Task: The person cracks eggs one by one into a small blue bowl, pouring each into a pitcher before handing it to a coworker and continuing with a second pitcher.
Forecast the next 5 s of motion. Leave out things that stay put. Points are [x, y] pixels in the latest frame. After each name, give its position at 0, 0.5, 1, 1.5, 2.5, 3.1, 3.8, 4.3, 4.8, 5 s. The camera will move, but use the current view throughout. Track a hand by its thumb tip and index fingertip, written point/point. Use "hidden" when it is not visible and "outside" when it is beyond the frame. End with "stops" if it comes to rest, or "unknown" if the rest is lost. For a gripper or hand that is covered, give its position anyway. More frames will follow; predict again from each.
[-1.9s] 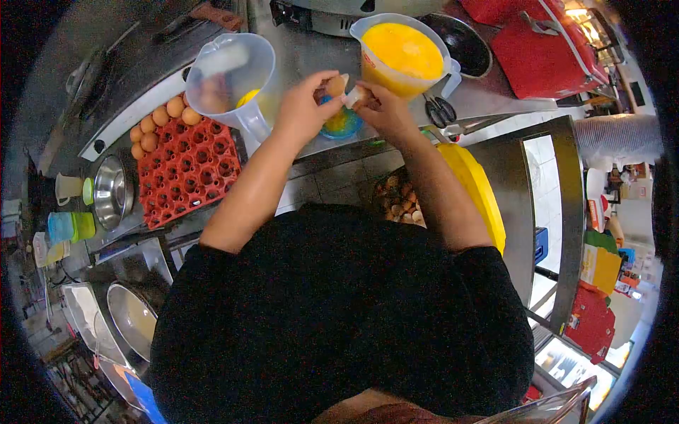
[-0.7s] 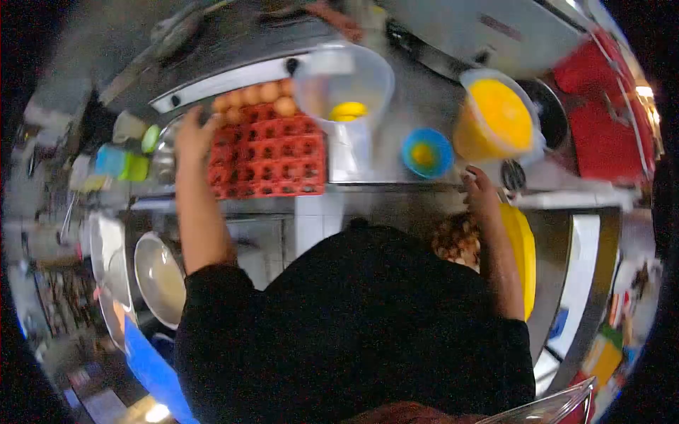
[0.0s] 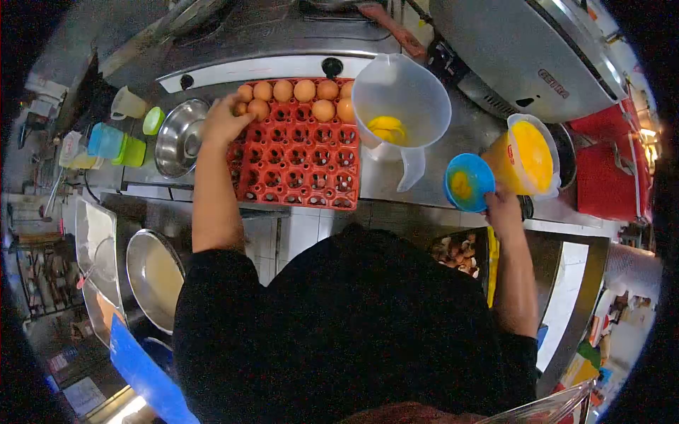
brown egg: [258, 109] [259, 109] [253, 101] [256, 86] [316, 170] [321, 167] [406, 211] [470, 223] [475, 241] [465, 250]
small blue bowl: [469, 182] [457, 90] [400, 64] [463, 93] [554, 269] [541, 262] [449, 167] stops
left hand: [252, 116]/[238, 98] [261, 120]/[250, 99] [257, 110]/[246, 92] [250, 85]/[250, 77] [320, 190]/[328, 141] [328, 190]/[329, 136] [405, 219]/[416, 190] [474, 231]/[472, 216] [373, 227]/[373, 228] [316, 224]/[314, 225]
right hand: [487, 192]/[483, 192] [490, 96]/[491, 91] [421, 89]/[402, 57] [485, 111]/[479, 101] [562, 274]/[554, 227] [555, 260]/[548, 226] [472, 183]/[478, 173] [463, 240]/[477, 217] [485, 250]/[474, 228] [474, 253]/[461, 243]

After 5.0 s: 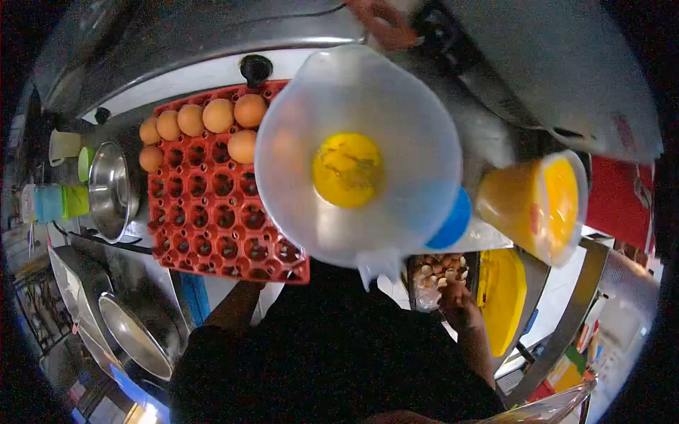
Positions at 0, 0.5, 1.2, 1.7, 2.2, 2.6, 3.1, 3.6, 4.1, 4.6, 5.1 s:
brown egg: [453, 291] hidden hidden [460, 281] [492, 268] [499, 263] [505, 261] [503, 261] [491, 292] [397, 360] [307, 410]
clear pitcher with a few yolks: [358, 159] [358, 159] [358, 159] [358, 159] [358, 159] [358, 159] [358, 159] [358, 159] [358, 159] [358, 159] [375, 166]
left hand: [280, 250]/[279, 247] [306, 243]/[302, 238] [322, 244]/[316, 237] [271, 254]/[264, 247] [286, 257]/[278, 244] [278, 255]/[271, 243] [280, 259]/[277, 247] [299, 260]/[292, 248] [356, 331]/[370, 309] [392, 375]/[399, 357] [312, 416]/[295, 405]
right hand: [463, 301]/[449, 280] [443, 284]/[431, 279] [441, 274]/[431, 278] [467, 287]/[461, 279] [483, 274]/[498, 261] [487, 265]/[511, 256] [495, 261]/[517, 255] [495, 260]/[515, 254] [510, 292]/[490, 275] [410, 342]/[383, 353] [361, 204]/[356, 185]

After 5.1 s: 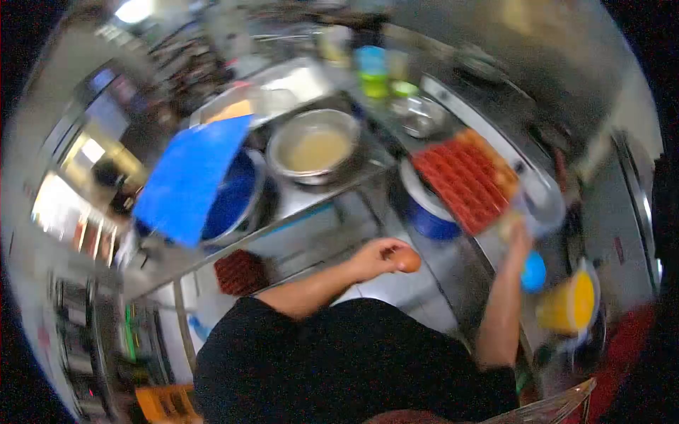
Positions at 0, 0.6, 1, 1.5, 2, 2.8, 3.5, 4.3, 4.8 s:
brown egg: [406, 260] [264, 273] [219, 290] [212, 317] [195, 392] [148, 411] [113, 359] [100, 313] [98, 304]
clear pitcher with a few yolks: [534, 210] [511, 228] [473, 212] [312, 116] [114, 194] [80, 273] [87, 228] [98, 209] [97, 203]
left hand: [401, 267]/[407, 248] [261, 276]/[265, 265] [217, 291]/[221, 283] [208, 319]/[206, 311] [193, 395]/[192, 390] [146, 412]/[147, 410] [111, 359]/[112, 358] [98, 313]/[99, 312] [97, 304]/[98, 302]
right hand: [514, 225]/[516, 221] [524, 242]/[519, 237] [497, 237]/[496, 231] [343, 116]/[342, 114] [118, 178]/[123, 181] [78, 260]/[82, 262] [84, 222]/[87, 224] [94, 207]/[97, 208] [95, 203]/[98, 204]

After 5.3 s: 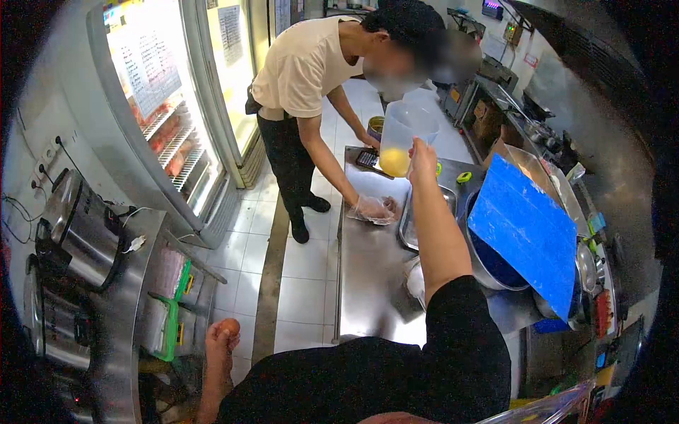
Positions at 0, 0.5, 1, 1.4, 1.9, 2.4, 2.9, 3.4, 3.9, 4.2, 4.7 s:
brown egg: [227, 330] [234, 324] [255, 299] [400, 389] outside [565, 405] [584, 394] [594, 356] [603, 348] [602, 358] [603, 370]
clear pitcher with a few yolks: [406, 138] [431, 161] [530, 264] [550, 400] outside hidden hidden [605, 353] [610, 339] [613, 337] [615, 333]
left hand: [227, 331]/[224, 322] [233, 323]/[232, 316] [248, 302]/[254, 291] [405, 396]/[400, 373] outside/[521, 421] [569, 404]/[567, 401] [586, 392]/[585, 391] [596, 354]/[594, 353] [603, 347]/[603, 347] [602, 357]/[602, 358] [603, 371]/[604, 370]
right hand: [416, 137]/[415, 144] [458, 178]/[455, 183] [560, 318]/[552, 323] outside unknown

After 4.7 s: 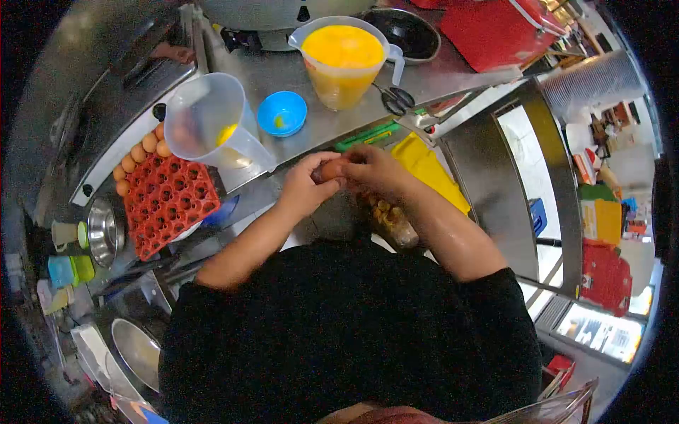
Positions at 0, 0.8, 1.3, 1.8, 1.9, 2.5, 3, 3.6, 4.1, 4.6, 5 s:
brown egg: [333, 171] [284, 113] [280, 113] [278, 110] stops
left hand: [339, 181]/[335, 157] [288, 123]/[275, 107] [284, 123]/[275, 100] [280, 118]/[274, 99] [278, 117]/[274, 97] [277, 114]/[273, 98] [281, 117]/[273, 98] [281, 118]/[273, 100] [278, 114]/[267, 101] [279, 120]/[270, 105] [279, 120]/[271, 105]
right hand: [338, 167]/[339, 162] [288, 111]/[288, 108] [280, 113]/[284, 105] [278, 109]/[279, 111] [277, 109]/[278, 110] [280, 111]/[282, 102] [282, 114]/[276, 103] [283, 115]/[276, 98] stops

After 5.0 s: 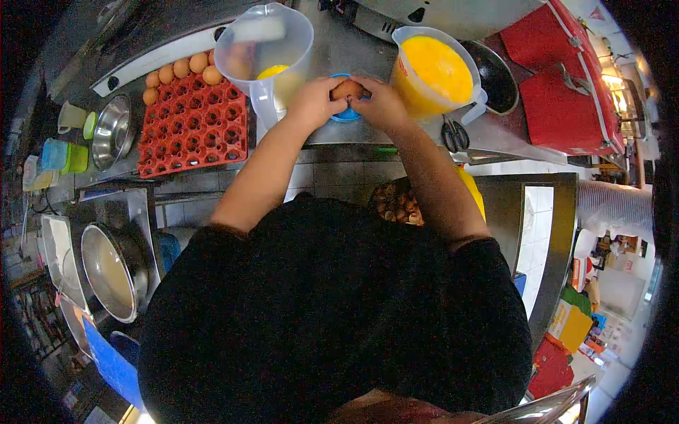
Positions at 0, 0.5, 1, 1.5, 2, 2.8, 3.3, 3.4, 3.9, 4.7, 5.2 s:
left hand: [345, 104]/[344, 85] [347, 99]/[342, 80] [345, 100]/[344, 82] [343, 102]/[346, 80] [344, 104]/[346, 83] [346, 103]/[345, 84] [343, 106]/[346, 85] [343, 106]/[347, 84] [343, 105]/[346, 84] [341, 100]/[345, 76] [342, 75]/[341, 61]
right hand: [350, 101]/[352, 78] [351, 97]/[352, 78] [348, 98]/[349, 82] [349, 101]/[347, 80] [349, 101]/[350, 80] [349, 102]/[354, 82] [348, 104]/[352, 83] [348, 105]/[353, 83] [349, 103]/[353, 82] [354, 100]/[357, 75] [361, 90]/[366, 75]

